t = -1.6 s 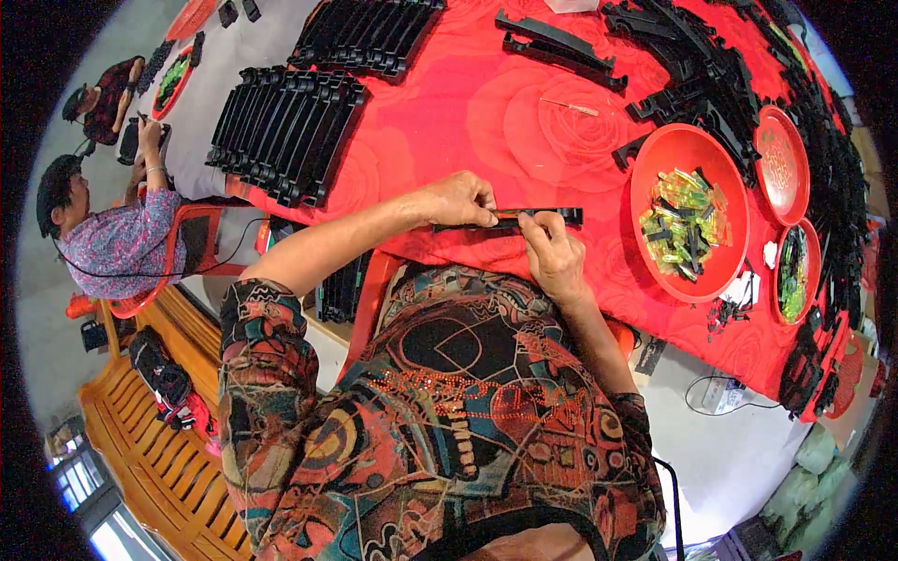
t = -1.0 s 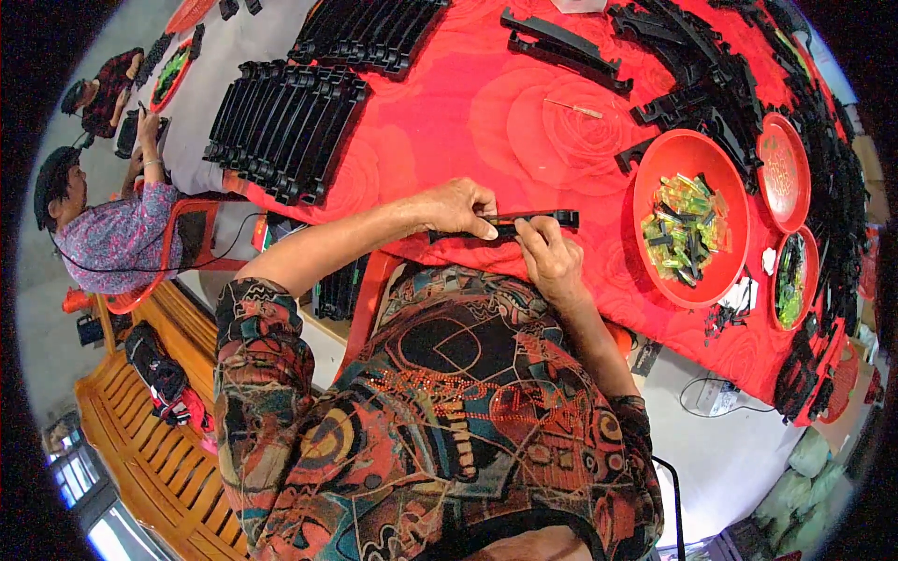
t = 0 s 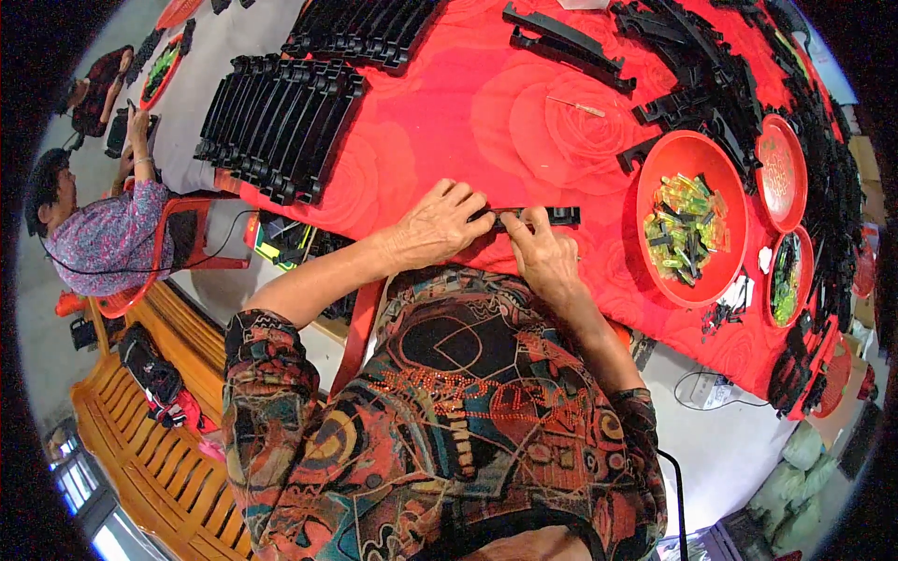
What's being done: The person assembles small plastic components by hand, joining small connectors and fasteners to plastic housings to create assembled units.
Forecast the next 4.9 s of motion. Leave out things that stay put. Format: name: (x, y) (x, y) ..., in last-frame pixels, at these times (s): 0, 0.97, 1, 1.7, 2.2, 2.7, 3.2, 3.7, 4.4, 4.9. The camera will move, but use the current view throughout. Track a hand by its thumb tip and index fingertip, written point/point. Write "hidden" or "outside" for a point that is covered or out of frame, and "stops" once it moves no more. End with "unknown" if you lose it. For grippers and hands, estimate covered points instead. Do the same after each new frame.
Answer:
long black plastic housing: (505, 219) (508, 217) (507, 217) (506, 219) (508, 217) (507, 213) (523, 216) (527, 212) (529, 214) (519, 214)
small metal hand tool: (515, 212) (549, 189) (546, 188) hidden hidden hidden (516, 212) hidden hidden (553, 271)
small black strip: hidden hidden hidden hidden hidden hidden hidden hidden (687, 235) (534, 263)
left hand: (472, 233)/(489, 214) (474, 232)/(499, 216) (474, 233)/(500, 216) (488, 235)/(500, 220) (489, 236)/(500, 218) (478, 239)/(491, 224) (479, 232)/(493, 217) (487, 224)/(499, 209) (504, 231)/(513, 211) (524, 271)/(524, 263)
right hand: (517, 237)/(508, 214) (582, 182)/(549, 174) (575, 181)/(542, 173) (556, 190)/(531, 184) (549, 181)/(525, 177) (518, 199)/(498, 193) (499, 196)/(495, 178) (692, 225)/(695, 222) (688, 242)/(692, 237) (536, 273)/(546, 265)

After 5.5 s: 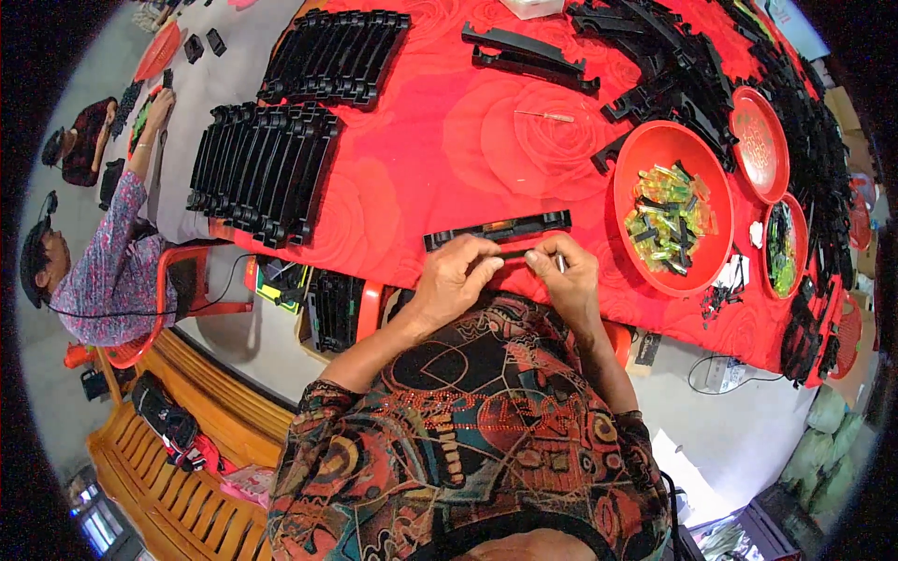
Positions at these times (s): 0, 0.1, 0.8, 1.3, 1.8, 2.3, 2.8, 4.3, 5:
small metal hand tool: (560, 262) (564, 246) (543, 224) (537, 223) (530, 223) (529, 225) (529, 225) hidden hidden
small black strip: (512, 254) (511, 241) (487, 229) (484, 229) (495, 227) (498, 228) (502, 228) (521, 223) (521, 225)
left hand: (496, 261)/(493, 253) (473, 239)/(471, 227) (455, 222)/(449, 219) (455, 219)/(449, 217) (472, 248)/(484, 229) (463, 247)/(486, 229) (470, 244)/(492, 228) (478, 245)/(511, 223) (479, 246)/(513, 224)
right hand: (529, 256)/(535, 260) (532, 241)/(540, 246) (519, 225)/(528, 233) (514, 224)/(523, 230) (512, 222)/(525, 230) (513, 223)/(526, 230) (514, 221)/(528, 225) (572, 190)/(558, 177) (560, 188)/(545, 187)

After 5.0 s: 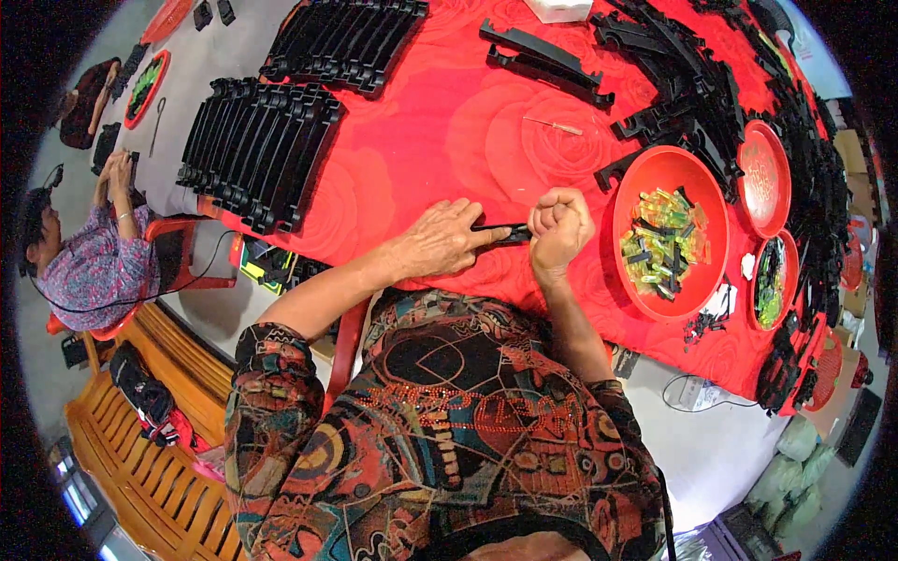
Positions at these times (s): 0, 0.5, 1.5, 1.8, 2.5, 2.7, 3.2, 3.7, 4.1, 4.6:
long black plastic housing: (508, 234) (506, 235) (499, 234) (504, 231) (386, 55) (298, 31) stops
left hand: (472, 249)/(509, 232) (475, 249)/(489, 233) (481, 252)/(488, 239) (480, 248)/(489, 234) (377, 90)/(373, 76) (335, 46)/(321, 42) (307, 44)/(303, 40) (380, 32)/(372, 23) (509, 74)/(506, 55) (483, 91)/(479, 71)
right hand: (561, 202)/(546, 199) (568, 198)/(556, 194) (510, 214)/(495, 213) (579, 249)/(570, 234) (558, 227)/(547, 225) (553, 226)/(543, 225) (543, 226)/(536, 225) (538, 225)/(533, 226) stops

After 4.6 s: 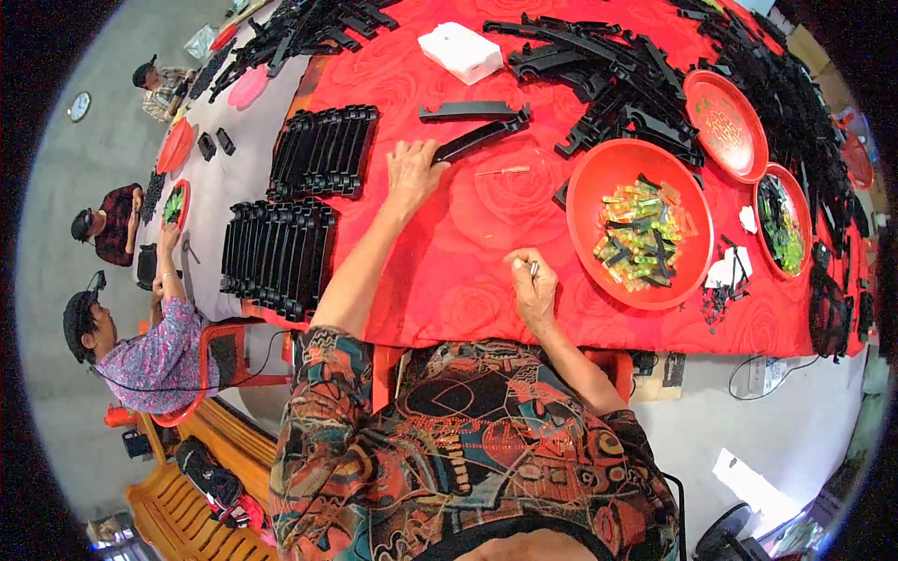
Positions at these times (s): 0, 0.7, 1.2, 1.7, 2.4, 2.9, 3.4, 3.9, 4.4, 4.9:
long black plastic housing: (474, 139) (495, 259) (499, 260) (498, 260) (499, 276) (493, 281) stops
small metal hand tool: (533, 268) (547, 295) (653, 251) (606, 241) (611, 223) (629, 222) (516, 328) (540, 302) (523, 279) (524, 277)
small translucent amber insert: hidden hidden hidden hidden hidden (608, 216) (485, 316) (493, 307) (494, 285) (493, 284)
left hand: (444, 164)/(434, 148) (457, 275)/(451, 255) (462, 276)/(454, 254) (462, 276)/(453, 254) (467, 296)/(459, 272) (469, 296)/(454, 267) (487, 323)/(486, 322) (488, 319)/(484, 309) (474, 302)/(476, 284) (480, 300)/(477, 284)
right hand: (515, 261)/(511, 264) (527, 283)/(525, 285) (642, 244)/(641, 237) (607, 248)/(610, 241) (600, 232)/(613, 229) (607, 219)/(605, 208) (498, 328)/(490, 315) (512, 302)/(516, 299) (511, 279)/(515, 274) (510, 276)/(514, 273)

